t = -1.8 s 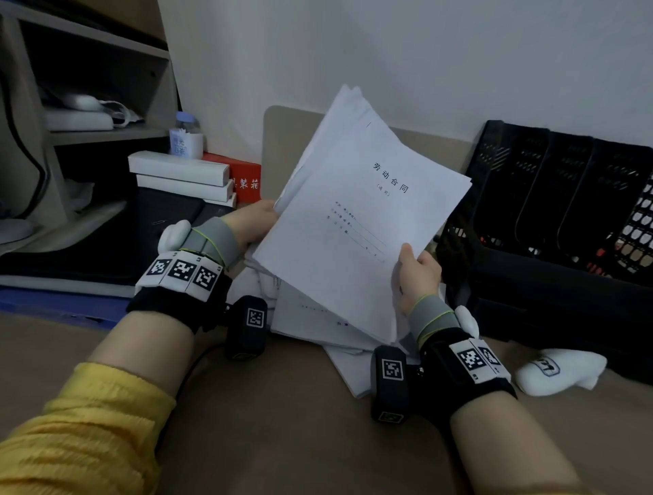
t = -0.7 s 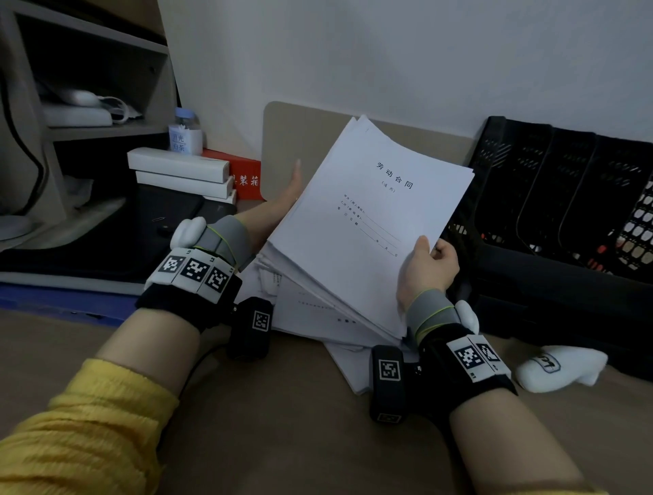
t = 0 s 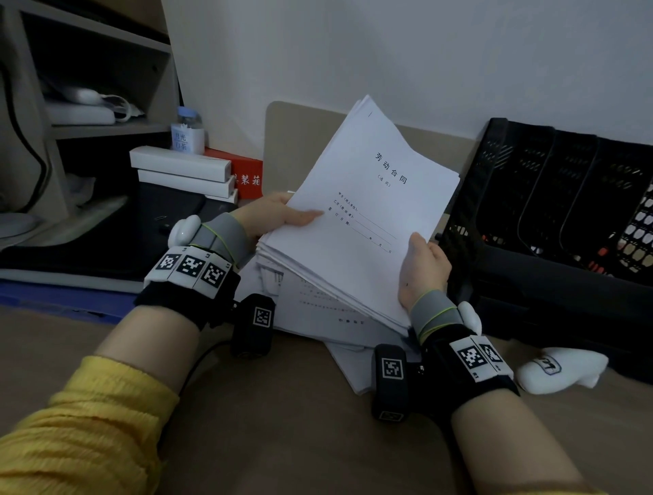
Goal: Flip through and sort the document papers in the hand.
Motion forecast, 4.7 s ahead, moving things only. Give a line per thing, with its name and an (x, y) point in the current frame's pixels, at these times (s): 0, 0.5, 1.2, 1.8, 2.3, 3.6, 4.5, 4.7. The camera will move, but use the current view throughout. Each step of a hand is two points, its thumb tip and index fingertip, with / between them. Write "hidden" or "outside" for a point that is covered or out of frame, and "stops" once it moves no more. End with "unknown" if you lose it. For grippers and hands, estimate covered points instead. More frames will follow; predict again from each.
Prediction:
stack of papers with contract cover: (359, 216) (321, 216) (316, 215) (316, 203) (290, 183) (297, 171) (320, 153) (324, 166)
plain printed text document: (324, 312) (324, 312) (332, 298) (342, 283) (425, 221) (357, 212) (347, 205) (349, 220)
left hand: (318, 216)/(323, 215) (299, 215)/(295, 217) (291, 215)/(287, 218) (293, 208)/(289, 211) (267, 199)/(277, 198) (294, 183)/(298, 195) (295, 202)/(294, 196) (290, 209)/(292, 207)
right hand: (411, 243)/(430, 262) (407, 265)/(410, 267) (389, 271)/(395, 269) (393, 272)/(392, 272) (433, 248)/(433, 241) (367, 241)/(373, 257) (392, 234)/(394, 234) (414, 244)/(407, 249)

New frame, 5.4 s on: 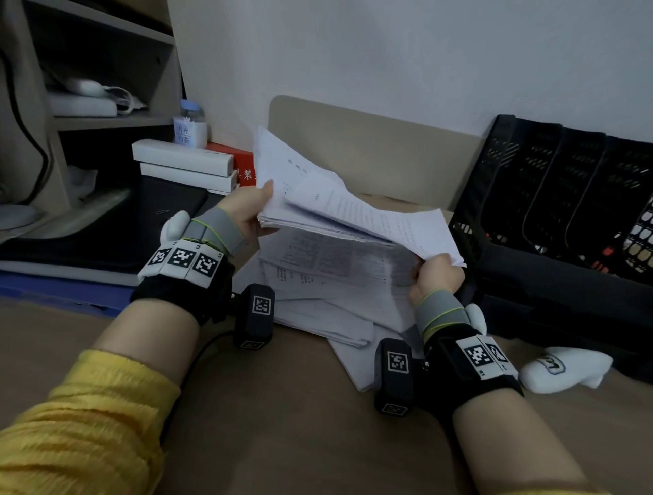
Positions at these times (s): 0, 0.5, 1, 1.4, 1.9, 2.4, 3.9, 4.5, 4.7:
stack of papers with contract cover: (288, 184) (295, 195) (311, 192) (307, 196) (317, 185) (346, 190) (312, 190) (307, 180) (305, 185)
plain printed text document: (372, 217) (332, 203) (328, 187) (325, 196) (325, 185) (350, 184) (318, 190) (312, 180) (311, 185)
highlighted notes document: (337, 257) (337, 257) (337, 257) (337, 257) (337, 257) (337, 257) (387, 265) (389, 243) (389, 240)
left hand: (274, 180)/(284, 193) (301, 187)/(304, 199) (309, 209)/(306, 205) (300, 195)/(299, 201) (292, 192)/(295, 197) (301, 174)/(307, 186) (297, 194)/(288, 194) (289, 187)/(278, 186) (288, 190)/(280, 186)
right hand: (440, 258)/(432, 252) (354, 238)/(355, 240) (346, 226)/(341, 248) (360, 245)/(359, 244) (372, 244)/(378, 250) (382, 231)/(382, 222) (412, 260)/(424, 261) (411, 273)/(406, 257) (409, 269)/(401, 254)

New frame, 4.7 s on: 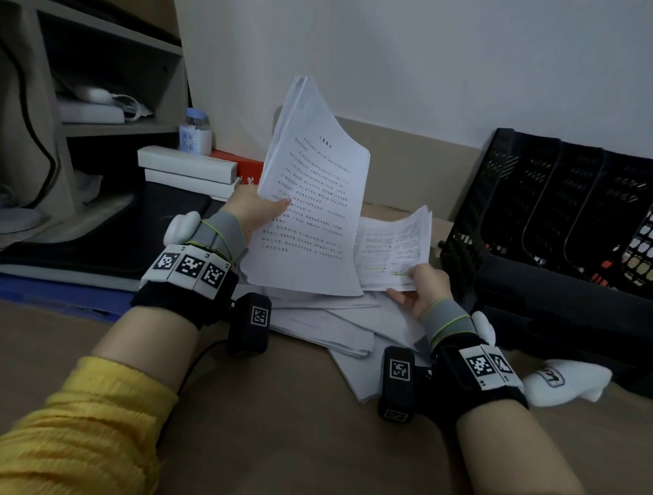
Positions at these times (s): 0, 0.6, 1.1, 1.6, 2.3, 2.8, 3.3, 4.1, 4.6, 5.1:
stack of papers with contract cover: (308, 194) (303, 187) (306, 202) (290, 196) (294, 184) (297, 172) (292, 167) (329, 162) (364, 165) (358, 174)
plain printed text document: (313, 194) (308, 187) (310, 202) (296, 198) (299, 189) (300, 172) hidden hidden hidden hidden
highlighted notes document: (391, 251) (376, 263) (384, 263) (416, 206) (350, 200) (350, 188) (350, 191) (339, 156) (379, 157) (364, 165)
left hand: (291, 199)/(283, 195) (285, 195)/(277, 191) (289, 204)/(278, 203) (272, 194)/(265, 193) (302, 193)/(301, 193) (316, 175)/(316, 193) (301, 152)/(316, 180) (313, 178)/(309, 169) (328, 186)/(330, 176) (317, 180)/(317, 172)
right hand: (409, 279)/(402, 263) (367, 281)/(358, 294) (402, 289)/(391, 281) (441, 255)/(427, 253) (355, 251)/(349, 247) (345, 246)/(334, 248) (350, 245)/(343, 234) (379, 242)/(397, 248) (382, 236)/(383, 240) (384, 237)/(397, 243)

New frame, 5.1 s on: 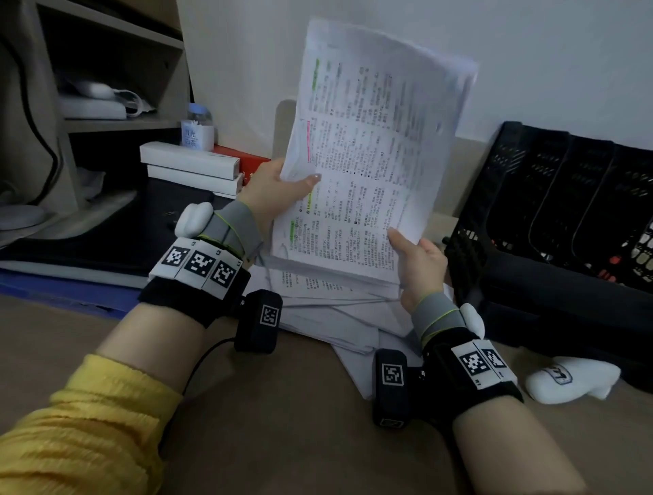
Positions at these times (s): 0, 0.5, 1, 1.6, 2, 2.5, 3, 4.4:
stack of papers with contract cover: (362, 168) (362, 179) (356, 185) (351, 186) (322, 203) (318, 204) (319, 194) (298, 191)
highlighted notes document: (369, 158) (370, 169) (361, 180) (357, 183) (329, 205) (324, 206) (325, 197) (304, 194)
dense three-column printed document: (321, 288) (321, 288) (321, 288) (321, 288) (321, 288) (355, 302) (356, 295) (469, 159)
left hand: (321, 175)/(321, 166) (331, 187)/(332, 177) (337, 193)/(329, 183) (326, 201)/(319, 202) (305, 208)/(286, 208) (305, 213)/(285, 213) (304, 207)/(281, 206) (283, 201)/(268, 199)
right hand: (389, 233)/(401, 238) (395, 226)/(397, 214) (403, 220)/(401, 211) (403, 228)/(397, 238) (405, 262)/(402, 259) (385, 271)/(390, 273) (385, 273)/(374, 275) (463, 245)/(449, 238)

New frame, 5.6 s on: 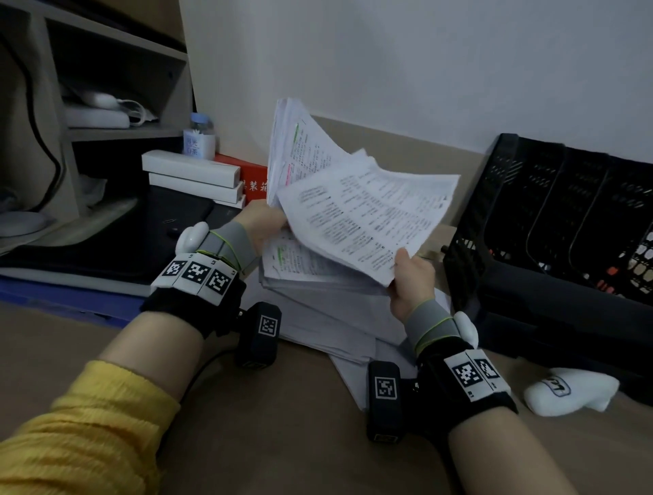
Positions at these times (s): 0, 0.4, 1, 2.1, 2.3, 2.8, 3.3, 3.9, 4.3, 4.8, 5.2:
stack of papers with contract cover: (298, 179) (296, 190) (303, 199) (293, 202) (297, 203) (291, 200) (294, 210) (306, 208) (317, 204) (352, 193) (349, 189)
highlighted notes document: (306, 163) (302, 169) (308, 178) (303, 232) (307, 240) (302, 235) (304, 235) (303, 256) hidden hidden hidden
dense three-column printed document: (365, 214) (374, 213) (365, 220) (342, 220) (339, 219) (321, 211) (330, 214) (333, 205) (332, 199) (364, 186) (355, 185)
left hand: (297, 218)/(292, 219) (308, 197)/(301, 204) (309, 212)/(303, 213) (293, 192)/(292, 193) (302, 197)/(298, 196) (284, 201)/(281, 190) (284, 197)/(286, 192) (315, 188)/(305, 199) (309, 204)/(302, 190) (319, 196)/(311, 182) (317, 185)/(312, 176)
right hand: (398, 250)/(387, 253) (369, 253)/(369, 252) (357, 252)/(353, 258) (353, 247)/(348, 242) (345, 246)/(336, 248) (398, 253)/(384, 262) (368, 261)/(366, 250) (345, 258)/(344, 249) (355, 265)/(364, 259) (377, 244)/(387, 251) (386, 247)/(393, 244)

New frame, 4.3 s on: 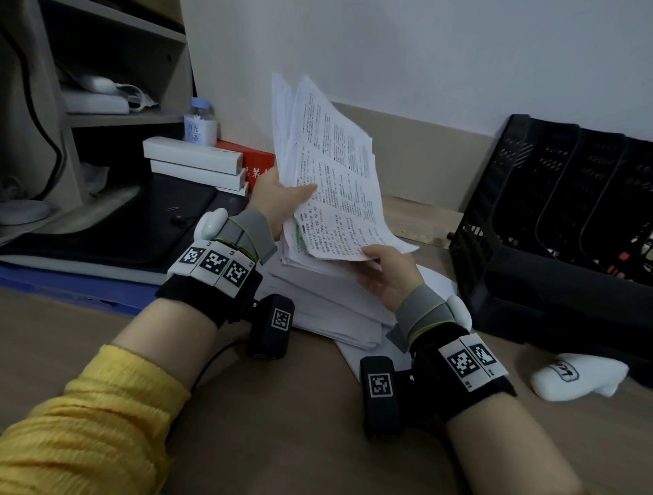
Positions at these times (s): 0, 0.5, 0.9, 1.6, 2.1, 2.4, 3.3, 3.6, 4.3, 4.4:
stack of papers with contract cover: (321, 189) (357, 177) (354, 174) (350, 172) (354, 180) (351, 188) (325, 174) (306, 156) (315, 158) (316, 158)
dense three-column printed document: (339, 179) (372, 164) (364, 161) (355, 167) (361, 174) (353, 188) (330, 174) (311, 156) (320, 158) (321, 158)
left hand: (314, 189)/(306, 175) (324, 180)/(315, 166) (322, 169)/(316, 160) (325, 163)/(313, 152) (332, 177)/(322, 169) (333, 181)/(321, 180) (305, 181)/(298, 178) (286, 164)/(282, 164) (296, 168)/(288, 165) (295, 168)/(288, 164)
right hand: (361, 251)/(369, 245) (383, 230)/(393, 237) (392, 233)/(399, 229) (387, 230)/(394, 219) (381, 234)/(388, 224) (384, 224)/(387, 224) (378, 248)/(415, 238) (335, 282)/(358, 257) (321, 302)/(351, 254) (321, 300)/(346, 250)

